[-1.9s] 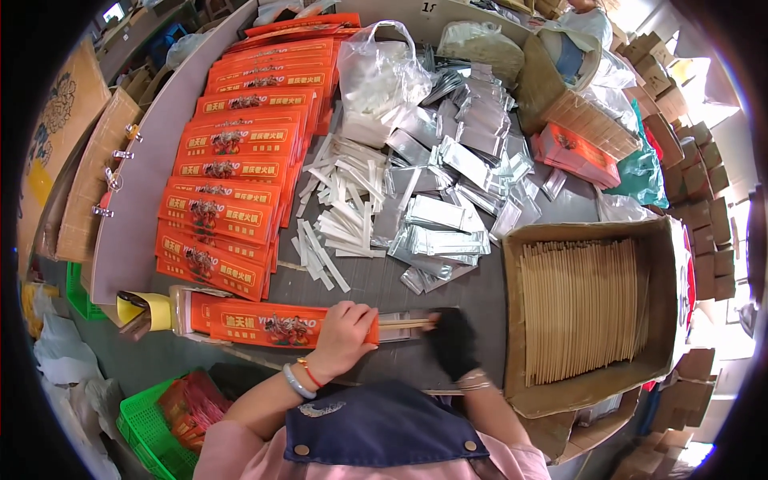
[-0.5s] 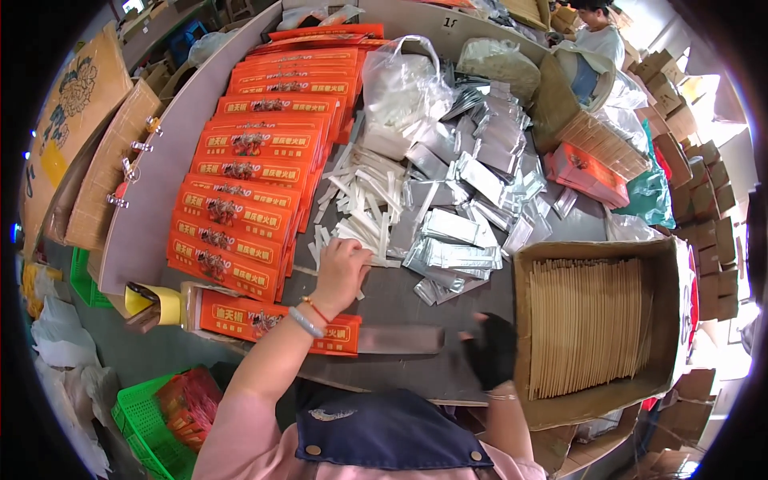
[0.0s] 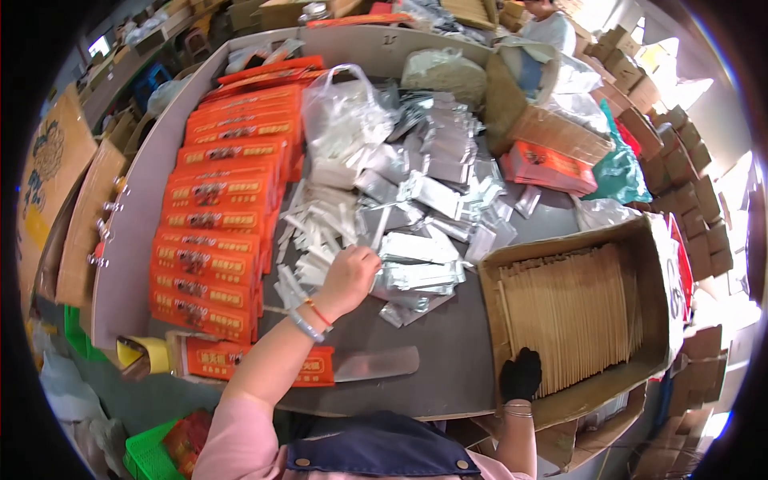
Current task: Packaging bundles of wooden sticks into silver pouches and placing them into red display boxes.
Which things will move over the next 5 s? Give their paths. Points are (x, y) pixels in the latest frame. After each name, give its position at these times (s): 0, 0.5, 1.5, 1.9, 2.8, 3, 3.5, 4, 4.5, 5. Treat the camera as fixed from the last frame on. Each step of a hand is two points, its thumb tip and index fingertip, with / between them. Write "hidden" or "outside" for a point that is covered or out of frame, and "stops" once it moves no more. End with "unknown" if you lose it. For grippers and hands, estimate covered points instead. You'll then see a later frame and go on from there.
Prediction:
metal guide scoop: (376, 364) (376, 364) (376, 364) (394, 355) (368, 370) (365, 370) (377, 367) (377, 367) (377, 367) (377, 352)
red printed sleeve: (258, 364) (258, 364) (267, 367) (274, 366) (194, 278) stops
red printed sleeve: hidden hidden hidden hidden (252, 364) (252, 364) (252, 364) (261, 365) (271, 369) (240, 325)
pair of wooden chopsticks: (509, 322) (498, 323) (380, 361) hidden hidden hidden hidden hidden hidden hidden
pair of wooden chopsticks: hidden hidden hidden hidden hidden hidden (504, 314) (430, 338) (394, 360) hidden
silver packet: (414, 275) (411, 262) (372, 366) hidden hidden hidden hidden hidden hidden hidden
silver packet: hidden hidden hidden hidden hidden (399, 263) (398, 263) (383, 366) (380, 364) hidden
left hand: (374, 270)/(373, 268) (397, 276)/(400, 254) (351, 384)/(348, 349) (353, 373)/(363, 350) (334, 369)/(302, 327) (341, 324)/(333, 299) (391, 275)/(386, 262) (365, 368)/(362, 350) (349, 385)/(350, 347) (313, 351)/(318, 344)
right hand: (512, 361)/(518, 359) (502, 366)/(510, 361) (410, 363)/(411, 352) (372, 378)/(378, 350) (351, 390)/(353, 356) (425, 360)/(433, 337) (510, 361)/(517, 358) (472, 361)/(471, 349) (421, 360)/(422, 348) (401, 375)/(414, 348)

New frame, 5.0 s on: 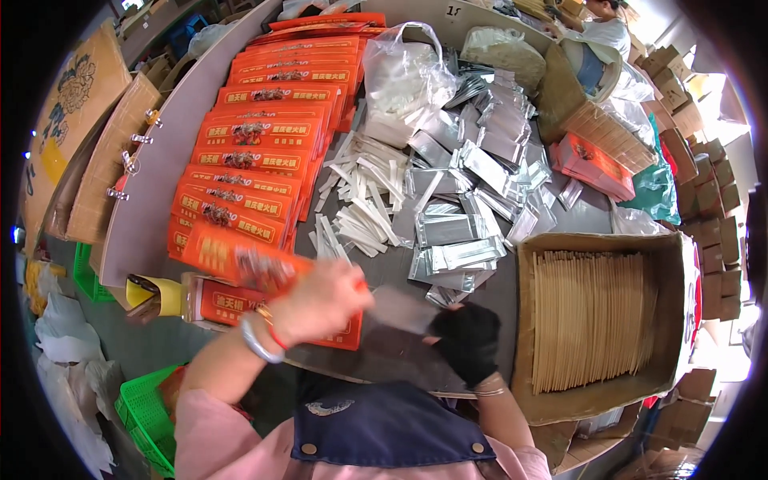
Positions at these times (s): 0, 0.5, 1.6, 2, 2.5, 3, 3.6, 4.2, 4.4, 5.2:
metal guide scoop: (414, 316) (415, 333) (400, 331) (400, 331) (400, 331) (443, 326) (422, 325) (403, 332) stops
red printed sleeve: (270, 270) (230, 207) (230, 207) (230, 207) (230, 207) (230, 207) hidden hidden hidden hidden
red printed sleeve: (246, 308) (246, 308) (246, 308) (246, 308) (277, 317) (304, 319) (228, 197) stops
pair of wooden chopsticks: hidden hidden (533, 303) (610, 339) (425, 339) hidden hidden hidden hidden hidden
single wooden chopstick: hidden hidden (526, 318) (521, 317) (511, 316) (511, 316) (511, 316) (511, 316) (503, 302) hidden
silver packet: hidden hidden (448, 230) (437, 261) (390, 332) hidden hidden hidden hidden hidden
left hand: (343, 307)/(350, 300) (360, 329)/(328, 282) (432, 239)/(428, 228) (419, 277)/(412, 268) (357, 351)/(361, 312) (384, 344)/(395, 311) (349, 317)/(325, 274) (332, 290)/(331, 264) (327, 267)/(329, 262) (355, 268)/(355, 264)
right hand: (427, 344)/(445, 318) (425, 356)/(445, 323) (533, 345)/(535, 345) (572, 344)/(572, 337) (450, 345)/(443, 333) (392, 342)/(404, 318) (437, 351)/(459, 321) (428, 339)/(452, 310) (487, 336)/(504, 331) (537, 345)/(543, 341)

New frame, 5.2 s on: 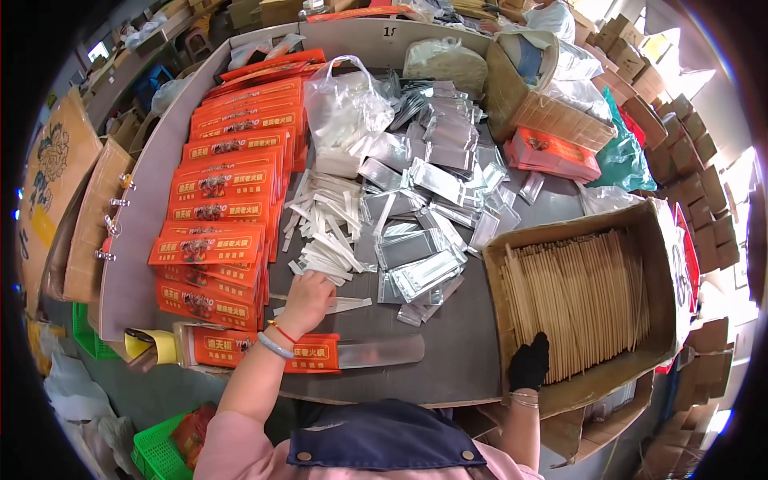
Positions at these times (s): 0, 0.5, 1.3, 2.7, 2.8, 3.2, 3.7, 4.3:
metal guide scoop: (380, 352) (380, 352) (380, 352) (401, 328) (396, 341) (386, 362) (388, 352) (388, 352)
red printed sleeve: (264, 352) (264, 352) (264, 352) (209, 256) (203, 251) stops
pair of wooden chopsticks: (522, 298) (568, 306) (491, 290) hidden hidden hidden hidden hidden
single wooden chopstick: hidden hidden (454, 297) (454, 297) (454, 297) (454, 297) (467, 313) hidden
white wrapped toothpick: (348, 305) (358, 294) (405, 302) hidden hidden hidden hidden hidden
left hand: (331, 299)/(330, 295) (354, 296)/(349, 291) (399, 314)/(392, 303) (271, 291)/(271, 277) (309, 327)/(291, 293) (345, 357)/(310, 317) (343, 303)/(340, 298) (408, 293)/(406, 279)
right hand: (525, 344)/(531, 339) (527, 332)/(527, 329) (499, 333)/(496, 329) (418, 359)/(432, 326) (416, 363)/(428, 331) (393, 379)/(397, 343) (471, 351)/(480, 352) (511, 345)/(520, 344)

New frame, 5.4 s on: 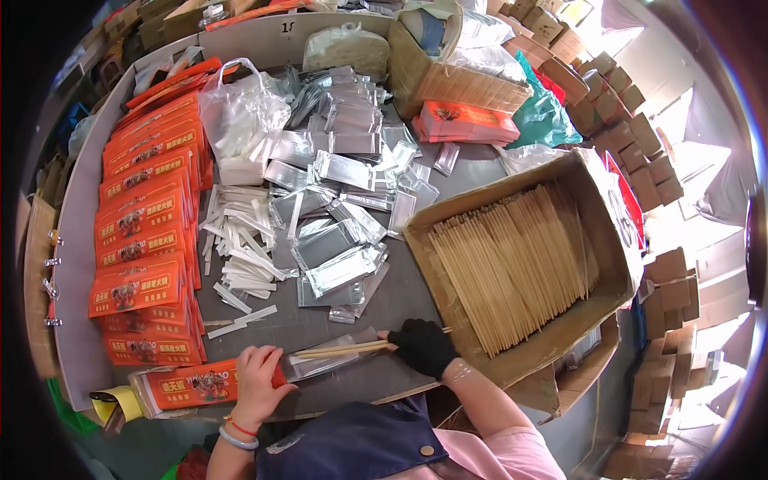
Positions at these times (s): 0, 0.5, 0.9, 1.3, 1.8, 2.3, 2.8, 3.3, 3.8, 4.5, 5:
metal guide scoop: (334, 355) (362, 329) (355, 327) (343, 349) (321, 361) (331, 359) (331, 359) (331, 359) (331, 359) (349, 327) (350, 357)
red printed sleeve: (216, 384) (231, 376) (139, 290) (134, 292) (134, 292) (134, 292) (134, 292) (134, 292) (134, 292) hidden hidden
red printed sleeve: hidden hidden (210, 383) (210, 383) (210, 383) (210, 383) (210, 383) (210, 383) (224, 383) (165, 327) (141, 323)
pair of wooden chopsticks: hidden hidden hidden hidden hidden (449, 276) (447, 278) (427, 289) (342, 354) hidden hidden
silver packet: hidden hidden hidden hidden hidden (347, 266) (351, 269) (349, 298) (325, 364) hidden hidden
left hand: (294, 388)/(282, 353) (303, 366)/(301, 335) (194, 319)/(195, 308) (290, 367)/(247, 335) (267, 334)/(254, 316) (332, 287)/(325, 277) (335, 291)/(330, 265) (334, 323)/(324, 309) (311, 389)/(295, 354) (230, 337)/(234, 328) (296, 370)/(248, 337)
right hand: (391, 346)/(384, 337) (316, 368)/(312, 341) (377, 350)/(382, 318) (364, 366)/(365, 331) (343, 355)/(345, 327) (466, 321)/(477, 313) (463, 320)/(471, 312) (464, 311)/(467, 302) (358, 356)/(349, 345) (361, 356)/(369, 320) (357, 374)/(356, 336)

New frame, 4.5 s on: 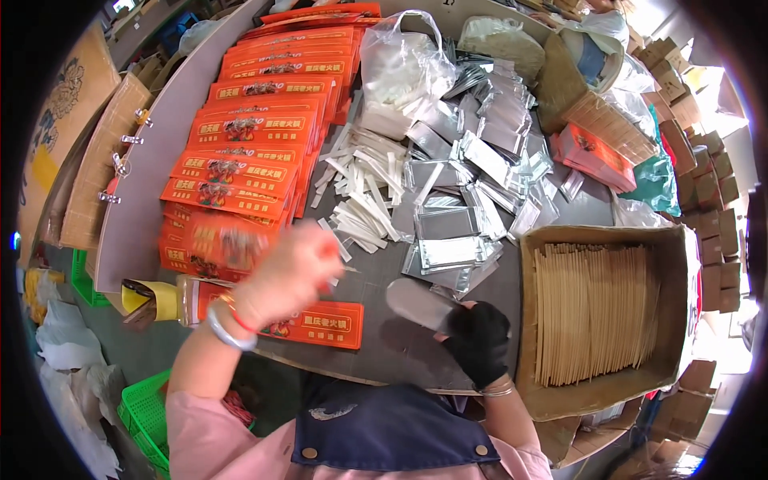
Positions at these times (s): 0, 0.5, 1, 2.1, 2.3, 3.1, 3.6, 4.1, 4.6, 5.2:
metal guide scoop: (430, 308) (416, 337) (404, 332) (404, 332) (404, 332) (420, 312) (419, 330) (398, 334) (422, 334) (422, 334)
red printed sleeve: (246, 246) (216, 232) (216, 232) (216, 232) (216, 232) (216, 232) (216, 232) hidden hidden hidden
red printed sleeve: (286, 320) (286, 320) (286, 320) (280, 317) (277, 318) (264, 275) (217, 205) stops
pair of wooden chopsticks: hidden hidden hidden (442, 312) (424, 337) hidden hidden hidden hidden hidden
left hand: (316, 279)/(326, 271) (361, 332)/(327, 284) (310, 278)/(311, 268) (385, 340)/(384, 318) (357, 351)/(359, 311) (333, 302)/(346, 295) (358, 328)/(326, 280) (336, 271)/(333, 246) (393, 274)/(388, 271) (426, 239)/(431, 216)
right hand: (434, 341)/(457, 310) (422, 356)/(438, 320) (514, 329)/(530, 321) (488, 338)/(486, 325) (459, 345)/(455, 331) (433, 348)/(447, 317) (431, 353)/(449, 319) (435, 331)/(451, 303) (535, 342)/(545, 337) (532, 344)/(537, 343)

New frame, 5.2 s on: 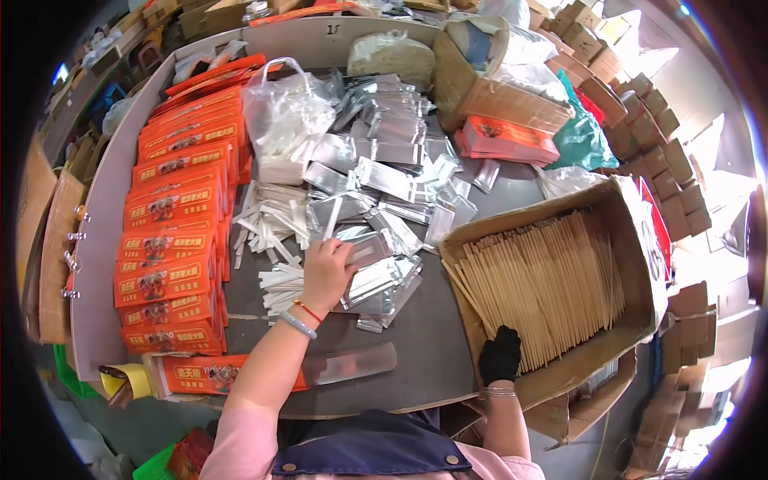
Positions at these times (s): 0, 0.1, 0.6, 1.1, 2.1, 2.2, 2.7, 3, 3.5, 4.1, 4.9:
metal guide scoop: (352, 365) (352, 365) (352, 365) (352, 365) (352, 365) (352, 365) (352, 365) (352, 365) (374, 341) (358, 370) (354, 363)
red printed sleeve: (228, 374) (228, 374) (228, 374) (230, 377) (239, 376) (239, 376) (254, 375) (263, 375) (194, 316) (161, 307) (161, 307)
pair of wooden chopsticks: (472, 300) (481, 300) (476, 288) (369, 362) (388, 347) (398, 344) (379, 350) (364, 354) hidden hidden hidden
silver packet: (366, 250) (370, 250) (369, 258) (340, 368) (340, 368) (340, 368) (349, 365) hidden hidden hidden hidden
left hand: (354, 270)/(352, 247) (356, 270)/(352, 249) (350, 286)/(340, 279) (311, 391)/(300, 357) (320, 388)/(310, 348) (320, 388)/(310, 348) (334, 385)/(325, 348) (340, 381)/(339, 343) (245, 329)/(252, 319) (314, 371)/(270, 332) (353, 294)/(348, 289)
right hand: (493, 342)/(498, 340) (498, 340)/(503, 337) (467, 328)/(464, 329) (411, 363)/(401, 349) (450, 344)/(443, 339) (463, 339)/(456, 333) (407, 351)/(405, 341) (364, 362)/(366, 346) (388, 367)/(397, 333) (356, 386)/(350, 353) (492, 334)/(500, 331)

